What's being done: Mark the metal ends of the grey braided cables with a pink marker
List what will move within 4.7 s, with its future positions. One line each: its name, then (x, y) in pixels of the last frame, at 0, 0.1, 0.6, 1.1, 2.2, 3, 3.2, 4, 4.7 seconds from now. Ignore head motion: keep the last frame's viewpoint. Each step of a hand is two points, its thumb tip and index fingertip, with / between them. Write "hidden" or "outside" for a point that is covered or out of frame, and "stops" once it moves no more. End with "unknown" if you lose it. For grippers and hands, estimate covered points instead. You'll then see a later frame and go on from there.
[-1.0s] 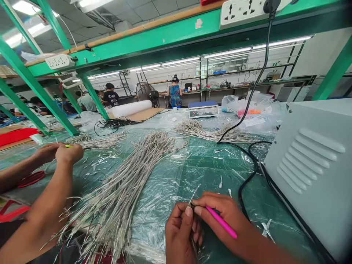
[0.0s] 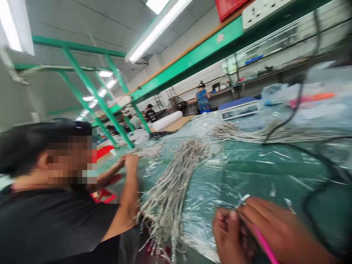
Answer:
pink marker: (263, 243) (260, 234) (263, 214) (274, 209) (285, 192) (263, 227) (265, 226) (264, 219) (267, 212)
grey braided cable: (238, 213) (233, 214) (244, 246) (238, 242) (244, 247) (247, 247) (248, 248) (242, 244) (235, 238)
left hand: (230, 210)/(237, 223) (228, 209)/(232, 223) (224, 206)/(227, 217) (215, 201)/(220, 207) (225, 202)/(227, 215) (232, 204)/(235, 217) (233, 204)/(235, 217) (227, 204)/(232, 214) (221, 204)/(228, 212)
right hand: (243, 214)/(244, 227) (241, 210)/(244, 222) (242, 212)/(252, 224) (261, 208)/(264, 215) (265, 180)/(263, 187) (241, 206)/(247, 217) (244, 209)/(250, 223) (243, 213)/(252, 227) (240, 211)/(250, 223)

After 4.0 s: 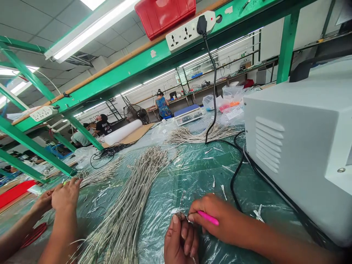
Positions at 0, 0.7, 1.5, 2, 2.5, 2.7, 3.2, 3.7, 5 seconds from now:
pink marker: (207, 217) (207, 210) (209, 209) (213, 205) (212, 203) (212, 203) (226, 197) (225, 204) (222, 206)
grey braided cable: (191, 255) (185, 252) (176, 230) (194, 235) (195, 233) (195, 233) (194, 237) stops
left hand: (177, 217)/(184, 224) (171, 220)/(179, 224) (174, 222)/(179, 224) (194, 221)/(191, 227) (193, 219)/(197, 227) (192, 219)/(197, 228) (190, 219)/(190, 221) stops
right hand: (192, 219)/(199, 229) (187, 220)/(196, 228) (190, 207)/(194, 215) (188, 206)/(190, 210) (189, 201)/(196, 212) (190, 201)/(196, 212) (203, 183)/(198, 207) (198, 193)/(203, 215) (196, 196)/(206, 217)

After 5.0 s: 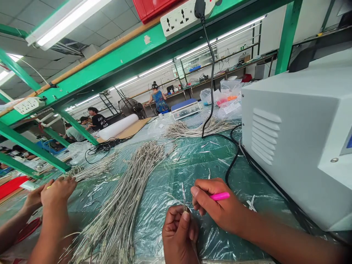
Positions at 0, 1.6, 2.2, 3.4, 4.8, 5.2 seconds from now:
pink marker: (217, 197) (210, 195) (211, 204) (213, 177) (213, 175) (238, 161)
grey braided cable: (190, 227) hidden (193, 219) hidden hidden hidden
right hand: (191, 188)/(200, 208) (196, 198)/(191, 205) (200, 212)/(196, 216) (200, 172)/(200, 178) (200, 174)/(205, 180) (222, 150)/(218, 164)

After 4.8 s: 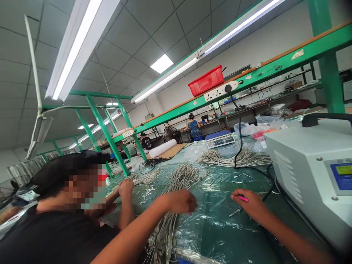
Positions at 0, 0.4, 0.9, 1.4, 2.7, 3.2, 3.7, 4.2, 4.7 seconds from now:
pink marker: (242, 198) (262, 188) (243, 191) (246, 194) (243, 190) (248, 189) (244, 188) (234, 195) (254, 183)
grey braided cable: hidden hidden hidden hidden (233, 154) (202, 145) (241, 215) (233, 206) (235, 205)
left hand: (204, 206)/(202, 205) (224, 188)/(221, 184) (219, 188)/(216, 185) (223, 184)/(221, 181) (221, 148)/(219, 146) (202, 121)/(199, 122) (212, 199)/(216, 198) (232, 172)/(232, 172) (240, 185)/(238, 184)
right hand: (230, 194)/(235, 202) (246, 176)/(246, 189) (231, 191)/(233, 190) (233, 193)/(237, 194) (235, 188)/(239, 192) (236, 181)/(236, 193) (232, 181)/(226, 194) (226, 193)/(233, 204) (235, 177)/(235, 181)

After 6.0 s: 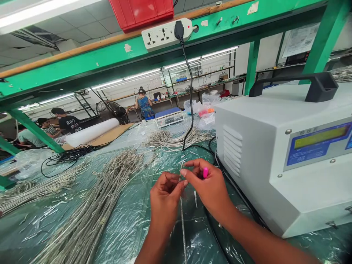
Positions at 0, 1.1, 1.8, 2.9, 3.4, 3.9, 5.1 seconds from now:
pink marker: (205, 174) (213, 166) (213, 184) (206, 189) (206, 187) (204, 176) (206, 179)
grey braided cable: (183, 220) (177, 223) (172, 225) (174, 225) (174, 225) (173, 232) (175, 229)
left hand: (187, 181)/(179, 184) (176, 175)/(179, 173) (176, 177)/(179, 168) (179, 177)/(181, 169) (180, 178)/(183, 172) (186, 180)/(189, 176) (178, 181)/(181, 171)
right hand: (182, 171)/(184, 168) (199, 155)/(194, 167) (189, 171)/(188, 171) (184, 177)/(187, 180) (186, 175)/(188, 178) (189, 168)/(191, 173) (184, 169)/(180, 170)

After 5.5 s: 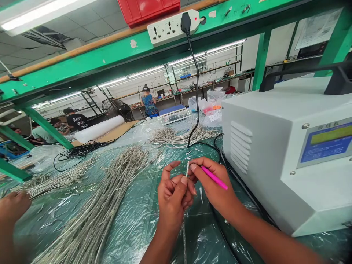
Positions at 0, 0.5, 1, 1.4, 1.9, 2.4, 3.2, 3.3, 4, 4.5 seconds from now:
pink marker: (212, 177) (216, 187) (212, 191) (211, 189) (215, 179) (208, 191) (211, 184) (220, 168) (209, 190) (208, 187)
left hand: (186, 176)/(180, 165) (183, 173)/(186, 166) (182, 172)/(184, 166) (183, 172)/(183, 165) (182, 172)/(183, 165) (181, 172)/(183, 165) (185, 174)/(188, 166) (183, 174)/(187, 167) (178, 172)/(182, 166) (180, 172)/(183, 167)
right hand: (191, 165)/(189, 170) (199, 172)/(197, 174) (193, 177)/(193, 183) (193, 176)/(193, 181) (199, 167)/(197, 170) (190, 177)/(189, 181) (195, 169)/(194, 172) (204, 160)/(203, 160) (190, 179)/(189, 185) (191, 175)/(189, 181)

